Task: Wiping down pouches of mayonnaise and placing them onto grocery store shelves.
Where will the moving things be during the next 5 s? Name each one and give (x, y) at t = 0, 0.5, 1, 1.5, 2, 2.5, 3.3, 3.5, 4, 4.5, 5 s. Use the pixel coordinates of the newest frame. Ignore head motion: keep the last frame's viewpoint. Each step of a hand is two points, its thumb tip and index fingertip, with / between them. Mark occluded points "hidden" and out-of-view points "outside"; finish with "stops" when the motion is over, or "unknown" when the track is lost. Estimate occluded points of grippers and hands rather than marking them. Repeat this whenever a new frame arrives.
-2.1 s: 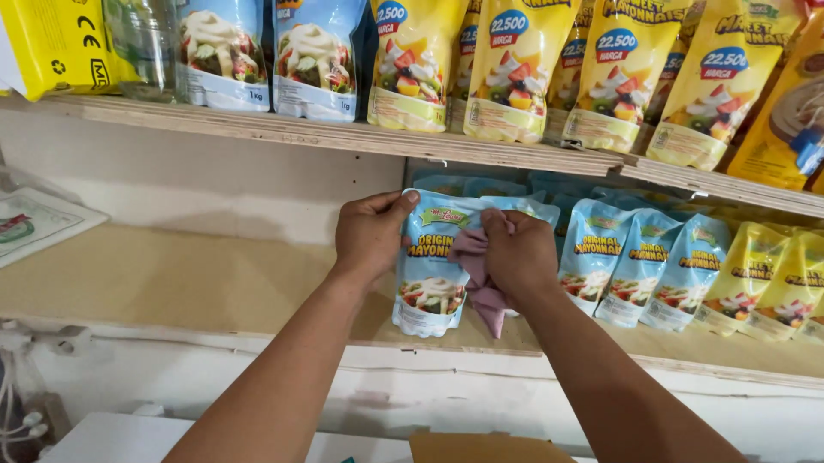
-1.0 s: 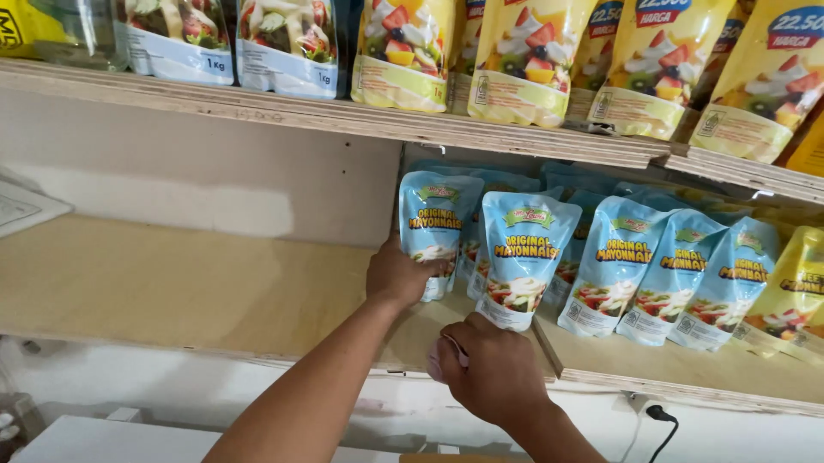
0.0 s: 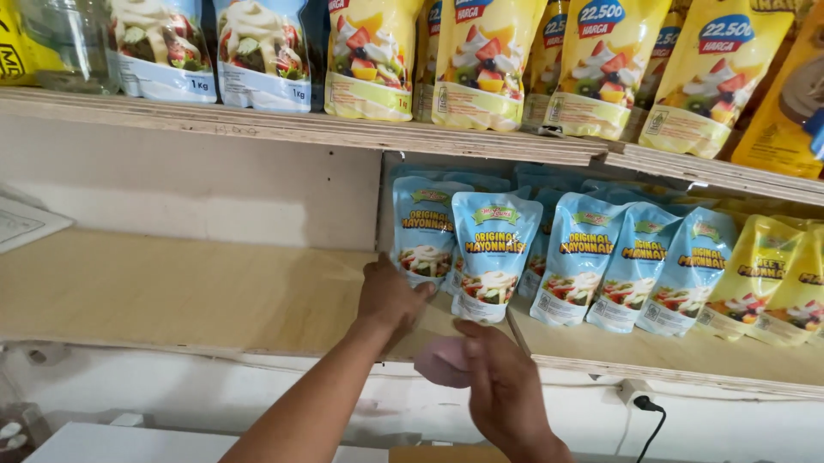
pink cloth: (444, 361) outside outside outside outside outside outside outside outside outside outside
blue mayonnaise pouch: (425, 231) (454, 268) stops
left hand: (430, 285)/(389, 261) outside outside outside outside outside outside outside outside outside outside
right hand: (472, 342)/(461, 328) outside outside outside outside outside outside outside outside outside outside

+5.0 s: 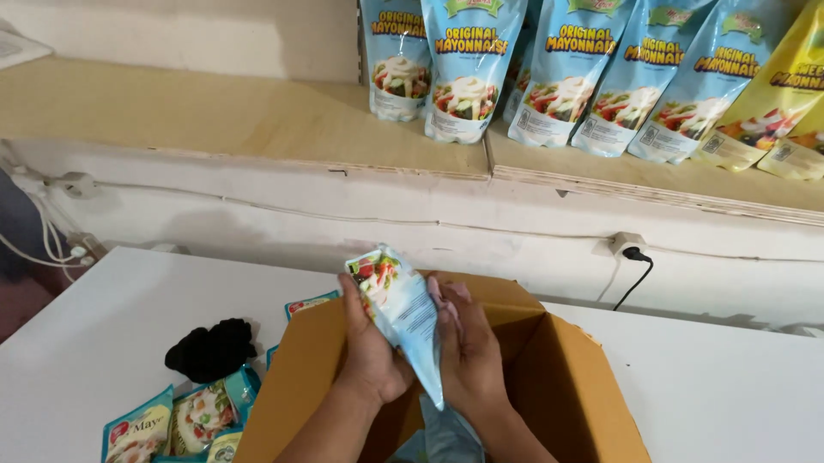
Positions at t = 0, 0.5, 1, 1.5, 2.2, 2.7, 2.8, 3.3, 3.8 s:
pink cloth: (448, 302) (496, 318) (449, 381) (489, 368) (491, 401) (481, 375) (466, 361) (483, 355) hidden
blue mayonnaise pouch: (402, 315) (440, 302) (431, 317) (456, 342) (437, 346) (443, 350) (433, 347) (447, 361) (426, 330)
left hand: (337, 273)/(419, 275) (472, 328)/(434, 282) (453, 331)/(419, 277) (458, 347)/(453, 307) (425, 300)/(423, 301) (440, 310)/(440, 311) (435, 302)/(435, 301) (430, 306)/(444, 304) (422, 296)/(455, 303)
right hand: (443, 313)/(443, 288) (501, 304)/(504, 281) (465, 328)/(456, 338) (481, 320)/(473, 313) (465, 354)/(479, 359) (456, 329)/(464, 297) (447, 342)/(457, 306) (476, 322)/(471, 312) (443, 326)/(431, 295)

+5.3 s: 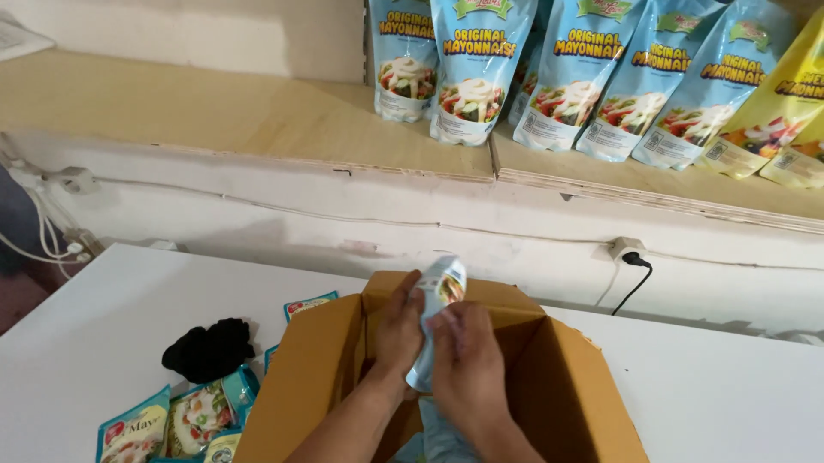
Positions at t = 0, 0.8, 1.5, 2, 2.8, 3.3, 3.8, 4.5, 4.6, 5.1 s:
pink cloth: (457, 332) (494, 381) (488, 339) (452, 324) (475, 350) (497, 375) (469, 261) (430, 108) (434, 115) (418, 160)
blue mayonnaise pouch: (434, 319) (471, 345) (470, 362) (437, 338) (434, 318) (407, 357) (404, 323) (323, 80) (324, 69) (367, 50)
left hand: (420, 292)/(424, 275) (492, 343)/(476, 302) (466, 330)/(500, 344) (420, 302)/(448, 315) (414, 302)/(451, 304) (410, 307)/(430, 291) (373, 277)/(388, 273) outside outside outside
right hand: (449, 318)/(451, 318) (498, 290)/(494, 299) (504, 288)/(514, 294) (464, 318)/(454, 307) (424, 357)/(448, 335) (417, 307)/(446, 319) (446, 288)/(476, 295) (401, 5)/(427, 41) (406, 37)/(430, 60) (401, 151)/(415, 155)

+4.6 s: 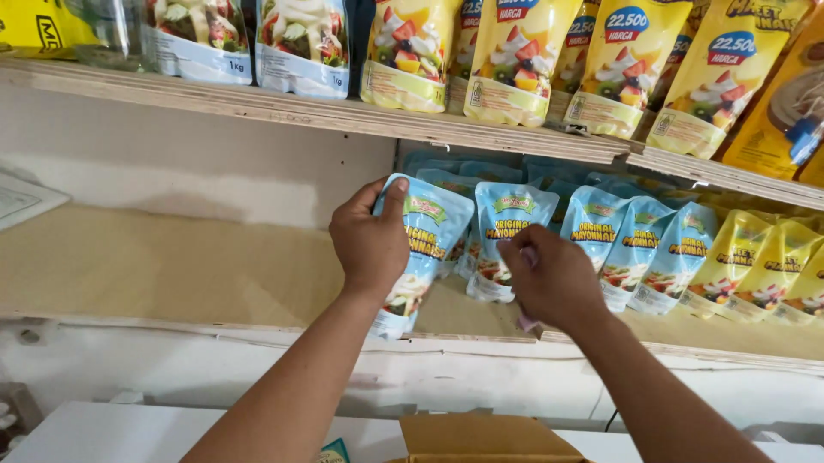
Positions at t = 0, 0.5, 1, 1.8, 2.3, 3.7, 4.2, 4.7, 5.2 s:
pink cloth: (528, 302) (485, 320) (487, 319) (544, 311) outside outside (516, 457) (517, 453) (520, 451)
blue mayonnaise pouch: (418, 255) (429, 223) (450, 230) (452, 235) (460, 244) stops
left hand: (402, 180)/(400, 179) (415, 164)/(414, 165) (430, 171)/(434, 177) (463, 289)/(425, 242) outside outside outside outside outside
right hand: (504, 244)/(516, 256) (469, 312)/(480, 315) (471, 315)/(485, 315) (530, 300)/(534, 298) outside (517, 437)/outside outside/(516, 424) outside/(516, 424) (548, 438)/(537, 429)

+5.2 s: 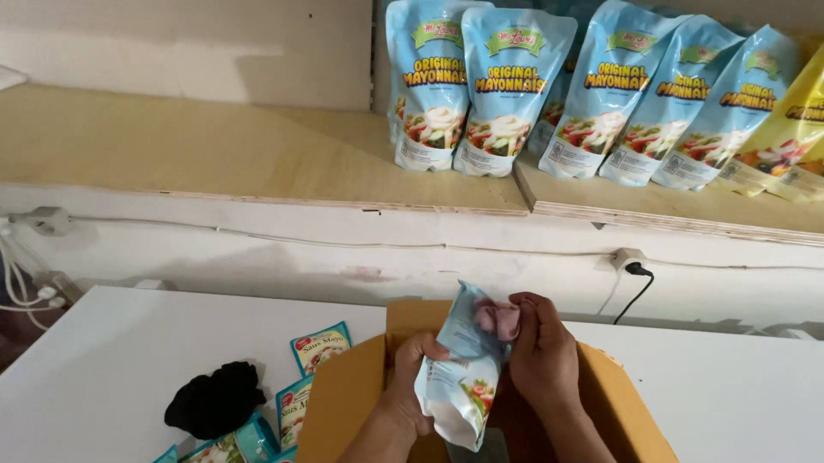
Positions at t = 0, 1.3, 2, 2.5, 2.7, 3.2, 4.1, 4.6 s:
pink cloth: (497, 320) (515, 312) (469, 362) (499, 422) hidden hidden (522, 304) (453, 359)
blue mayonnaise pouch: (463, 367) (462, 389) (398, 326) (403, 311) (472, 346) (494, 351) (489, 391) (413, 333)
left hand: (442, 348)/(474, 342) (448, 373)/(495, 377) (407, 330)/(341, 297) (414, 310)/(361, 279) (465, 342)/(435, 290) (460, 319)/(483, 321) (467, 322)/(500, 340) (363, 310)/(403, 302)
right hand: (527, 308)/(517, 301) (531, 300)/(533, 297) (474, 346)/(464, 351) (500, 380)/(493, 377) (491, 321)/(487, 321) (509, 319)/(491, 324) (537, 306)/(530, 287) (472, 415)/(437, 400)

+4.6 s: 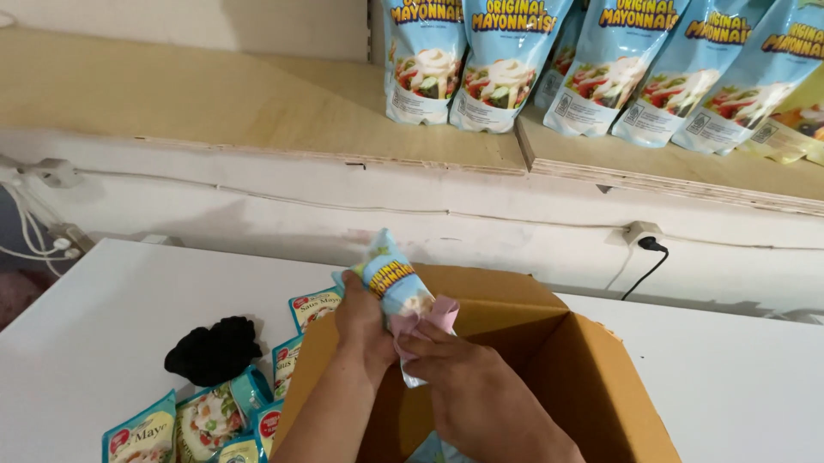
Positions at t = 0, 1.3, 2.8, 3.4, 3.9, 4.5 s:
pink cloth: (427, 325) (521, 325) (288, 83) (308, 144) (306, 137) (306, 138)
blue mayonnaise pouch: (398, 298) (414, 287) outside outside outside outside
left hand: (347, 274)/(389, 266) (382, 232)/(403, 236) (283, 24)/outside outside outside (372, 46)/(337, 14)
right hand: (443, 383)/(408, 366) (493, 254)/(495, 286) (295, 7)/(309, 8) (295, 90)/(307, 109) stops

